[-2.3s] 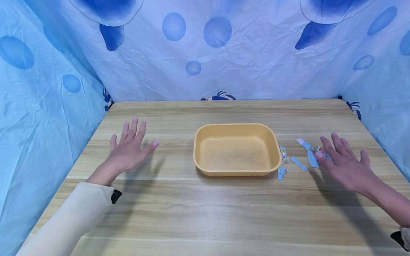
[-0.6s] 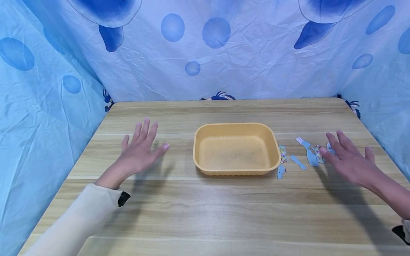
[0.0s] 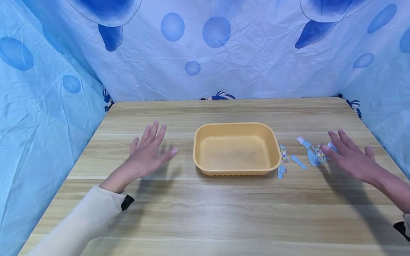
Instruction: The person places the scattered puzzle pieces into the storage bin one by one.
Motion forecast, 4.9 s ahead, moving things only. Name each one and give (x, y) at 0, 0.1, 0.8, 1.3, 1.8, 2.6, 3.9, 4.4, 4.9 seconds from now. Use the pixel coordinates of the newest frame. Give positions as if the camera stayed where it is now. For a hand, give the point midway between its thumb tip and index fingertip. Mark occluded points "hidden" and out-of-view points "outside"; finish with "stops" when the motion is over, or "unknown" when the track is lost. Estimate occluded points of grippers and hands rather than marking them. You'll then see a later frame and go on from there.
left hand: (165, 136) (168, 138) (182, 147) (189, 152) (192, 158) (197, 159) stops
right hand: (327, 139) (327, 138) (327, 137) (327, 137) (330, 143) (335, 148) (334, 150) (330, 152) (330, 152)

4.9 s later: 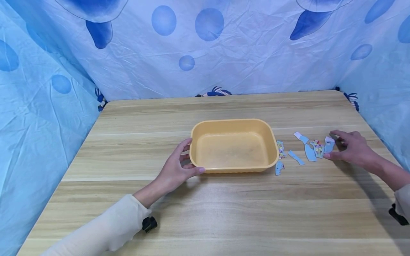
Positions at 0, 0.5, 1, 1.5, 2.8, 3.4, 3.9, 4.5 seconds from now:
blue puzzle piece with white tip: (329, 145) (329, 145) (329, 145) (329, 145) (328, 142) (325, 137) (322, 132) (317, 122)
right hand: (328, 144) (327, 145) (325, 147) (325, 146) (325, 144) (323, 138) (320, 131) (314, 121)

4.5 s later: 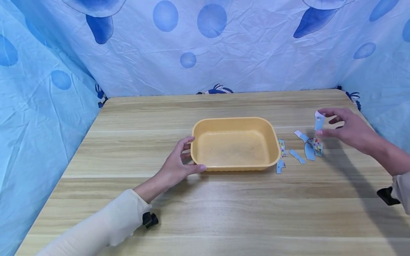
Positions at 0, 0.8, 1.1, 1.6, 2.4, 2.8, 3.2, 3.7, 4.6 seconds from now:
blue puzzle piece with white tip: (319, 122) (294, 108) (283, 105) (264, 107) (248, 110) (241, 109) (234, 112) (223, 118) (211, 130)
right hand: (316, 120) (290, 106) (277, 104) (260, 106) (243, 109) (237, 109) (229, 113) (219, 120) (206, 132)

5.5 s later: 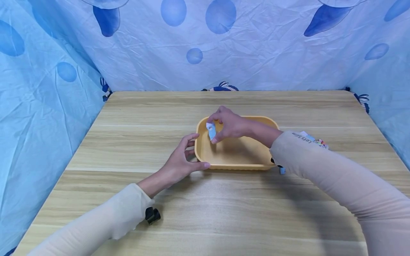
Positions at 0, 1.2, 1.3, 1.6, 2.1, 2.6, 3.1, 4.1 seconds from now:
blue puzzle piece with white tip: (211, 132) (214, 142) stops
right hand: (206, 134) (206, 131) (207, 130) (208, 129) (212, 126) (214, 125) (221, 121) (236, 116)

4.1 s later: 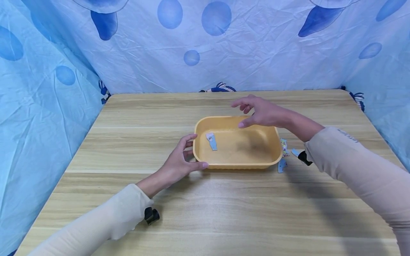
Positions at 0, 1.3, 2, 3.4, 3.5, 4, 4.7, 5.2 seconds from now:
right hand: (232, 116) (257, 109) (270, 108) (300, 117) (301, 117) (308, 123) (323, 128) (325, 131)

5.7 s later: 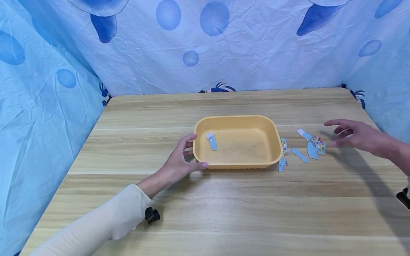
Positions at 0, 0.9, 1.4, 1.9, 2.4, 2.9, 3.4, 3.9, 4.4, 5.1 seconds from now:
multicolored patterned puzzle piece: (320, 145) (320, 145) (320, 145) (320, 145) (319, 145) (320, 145) (321, 144) (323, 142) (324, 139) (324, 136)
right hand: (326, 134) (322, 140) (320, 144) (318, 146) (318, 146) (318, 146) (319, 146) (321, 143) (321, 140) (322, 136)

